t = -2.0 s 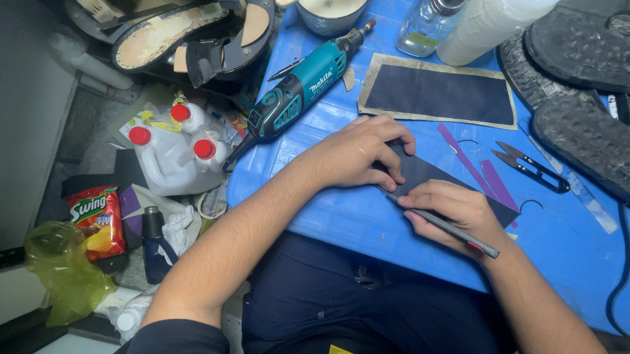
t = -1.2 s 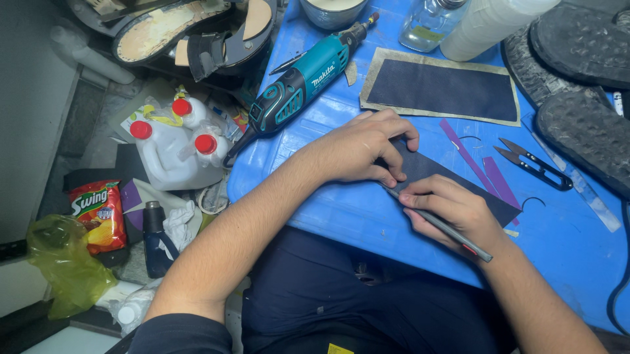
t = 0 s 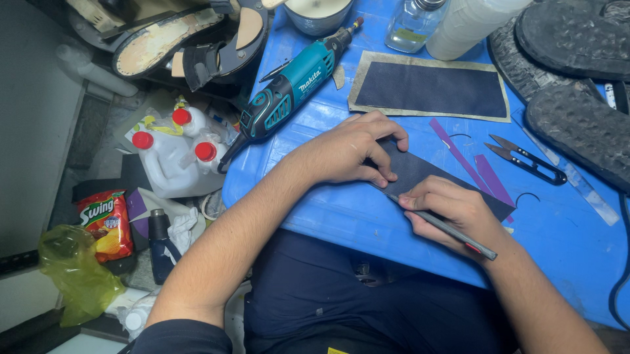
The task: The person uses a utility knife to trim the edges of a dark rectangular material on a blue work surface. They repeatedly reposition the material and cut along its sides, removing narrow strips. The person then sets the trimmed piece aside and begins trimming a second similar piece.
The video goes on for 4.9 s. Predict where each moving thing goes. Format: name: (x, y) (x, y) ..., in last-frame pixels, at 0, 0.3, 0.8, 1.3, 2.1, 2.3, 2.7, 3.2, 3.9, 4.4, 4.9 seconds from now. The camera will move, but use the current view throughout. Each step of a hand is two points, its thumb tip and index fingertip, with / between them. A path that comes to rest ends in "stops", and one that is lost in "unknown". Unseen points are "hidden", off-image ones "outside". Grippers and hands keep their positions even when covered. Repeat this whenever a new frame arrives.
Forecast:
grey and red utility knife: (441, 224) (445, 225) (440, 228) (442, 228) (447, 231) (448, 233) (452, 236) (457, 238) (438, 222) stops
right hand: (407, 219)/(402, 208) (409, 219)/(407, 208) (407, 221)/(403, 209) (408, 220)/(405, 210) (412, 222)/(411, 215) (414, 224)/(412, 216) (418, 226)/(415, 218) (422, 228)/(419, 220) (406, 218)/(401, 205) (407, 216)/(401, 203) (410, 221)/(403, 208)

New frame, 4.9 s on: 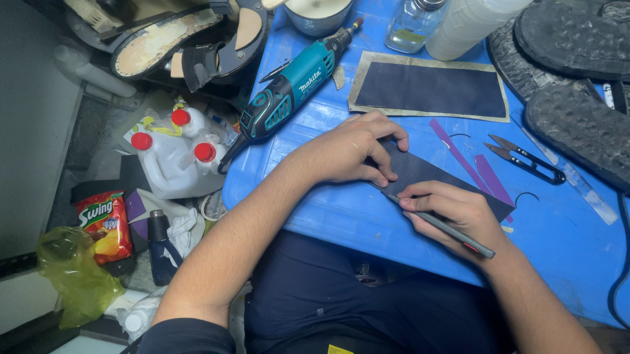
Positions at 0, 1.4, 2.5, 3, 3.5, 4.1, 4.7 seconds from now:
grey and red utility knife: (440, 224) (473, 218) (496, 219) (492, 218) (485, 217) (467, 221) (451, 226)
dark rectangular sheet with purple backing: (428, 180) (436, 169) (439, 168) (431, 169) (432, 171) (439, 177) (436, 179)
left hand: (382, 192)/(390, 181) (401, 169)/(414, 155) (406, 178)/(416, 166) (396, 151)/(388, 149) (392, 180)/(393, 171) (396, 182)/(410, 174) (392, 185)/(403, 187)
right hand: (409, 220)/(402, 207) (439, 202)/(459, 207) (451, 198)/(479, 203) (449, 201)/(470, 206) (441, 206)/(465, 204) (434, 220)/(431, 200) (419, 218)/(414, 201)

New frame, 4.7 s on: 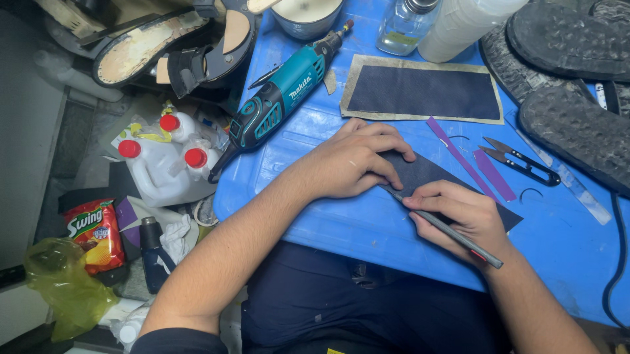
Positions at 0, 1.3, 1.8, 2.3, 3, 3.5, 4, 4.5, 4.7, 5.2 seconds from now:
grey and red utility knife: (445, 227) (441, 230) (444, 229) (449, 229) (453, 225) (496, 244) (463, 240) (460, 239) (461, 239) (468, 244)
dark rectangular sheet with purple backing: (428, 180) (428, 182) (429, 182) (430, 181) (430, 180) (446, 190) (442, 187) stops
left hand: (385, 187)/(396, 189) (389, 191)/(396, 185) (387, 191)/(394, 186) (390, 191)/(397, 185) (388, 191)/(395, 187) (399, 196)/(416, 188) (406, 205)/(420, 196) stops
right hand: (412, 220)/(407, 204) (408, 221)/(404, 206) (411, 221)/(406, 207) (413, 219)/(412, 209) (417, 219)/(415, 206) (454, 231)/(454, 217) (426, 228)/(425, 214) (427, 231)/(425, 218) (428, 232)/(426, 219) (432, 234)/(430, 223)

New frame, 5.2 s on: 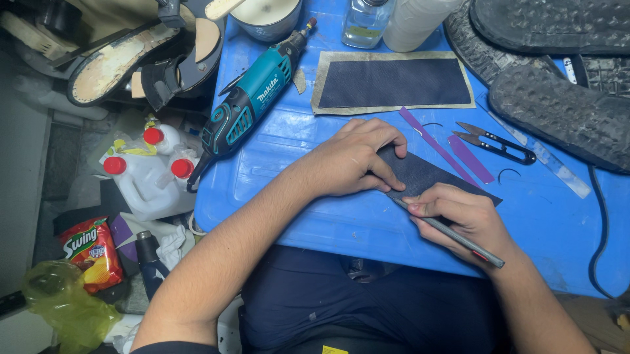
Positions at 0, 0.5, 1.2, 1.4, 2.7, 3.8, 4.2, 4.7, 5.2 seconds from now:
grey and red utility knife: (449, 232) (454, 235) (443, 224) (443, 224) (464, 232) (452, 235) (457, 238) (463, 241) (465, 240)
left hand: (384, 199)/(402, 189) (384, 199)/(402, 189) (387, 197)/(403, 188) (387, 198)/(402, 189) (397, 199)/(400, 182) stops
right hand: (413, 225)/(411, 214) (418, 229)/(416, 217) (410, 219)/(406, 206) (410, 218)/(406, 205) (423, 225)/(424, 210) (415, 225)/(416, 215) (419, 226)/(420, 218) (423, 228)/(423, 219) (425, 229)/(426, 222)

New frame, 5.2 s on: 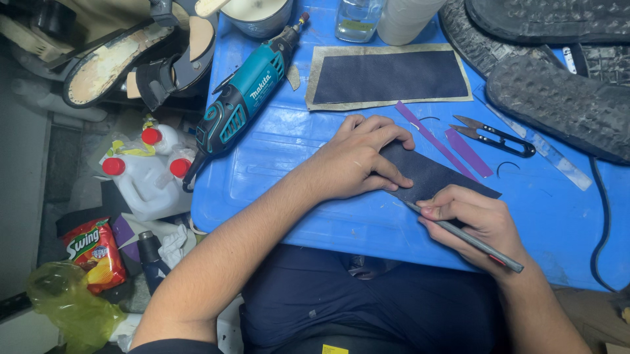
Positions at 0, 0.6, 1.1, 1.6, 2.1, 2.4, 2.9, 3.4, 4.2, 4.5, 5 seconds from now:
grey and red utility knife: (465, 236) (473, 238) (477, 234) (457, 226) (460, 227) (464, 235) (525, 220) (505, 221) (489, 228) (480, 225) (468, 226)
dark rectangular sheet with purple backing: (419, 174) (421, 174) (428, 175) (424, 175) (422, 176) (424, 176) (420, 177) (425, 192) (428, 168) stops
left hand: (394, 198)/(410, 186) (393, 197)/(409, 186) (401, 199)/(404, 180) (402, 193)/(404, 176) (400, 194)/(403, 178) (400, 194)/(403, 178) (392, 199)/(407, 169) (402, 178)/(407, 168) (396, 191)/(405, 183) (407, 187)/(413, 177) (414, 184)/(413, 176)
right hand: (423, 225)/(424, 217) (431, 226)/(432, 220) (434, 226)/(437, 216) (416, 217)/(419, 204) (420, 220)/(420, 207) (423, 223)/(424, 214) (492, 201)/(498, 189) (454, 198)/(472, 196) (451, 212)/(449, 194) (442, 216)/(442, 197) (430, 216)/(433, 202)

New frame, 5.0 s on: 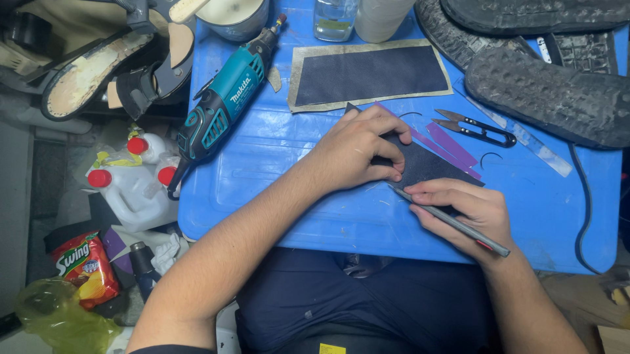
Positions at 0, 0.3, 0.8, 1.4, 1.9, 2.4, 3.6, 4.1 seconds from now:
grey and red utility knife: (450, 220) (445, 223) (450, 226) (449, 225) (451, 227) (538, 234) (467, 167) (461, 167)
dark rectangular sheet with purple backing: (411, 162) (411, 163) (411, 164) (412, 163) (412, 163) (412, 149) (387, 148) (406, 162)
left hand: (397, 182)/(396, 173) (395, 183)/(394, 174) (395, 185)/(395, 175) (396, 185)/(397, 175) (397, 185)/(396, 175) (388, 169)/(385, 130) (386, 128)/(404, 100) (407, 143)/(432, 123)
right hand: (413, 212)/(415, 198) (411, 213)/(412, 201) (413, 213)/(417, 206) (412, 213)/(418, 206) (412, 215)/(419, 209) (501, 207)/(498, 201) (425, 165)/(433, 174) (426, 168)/(420, 164)

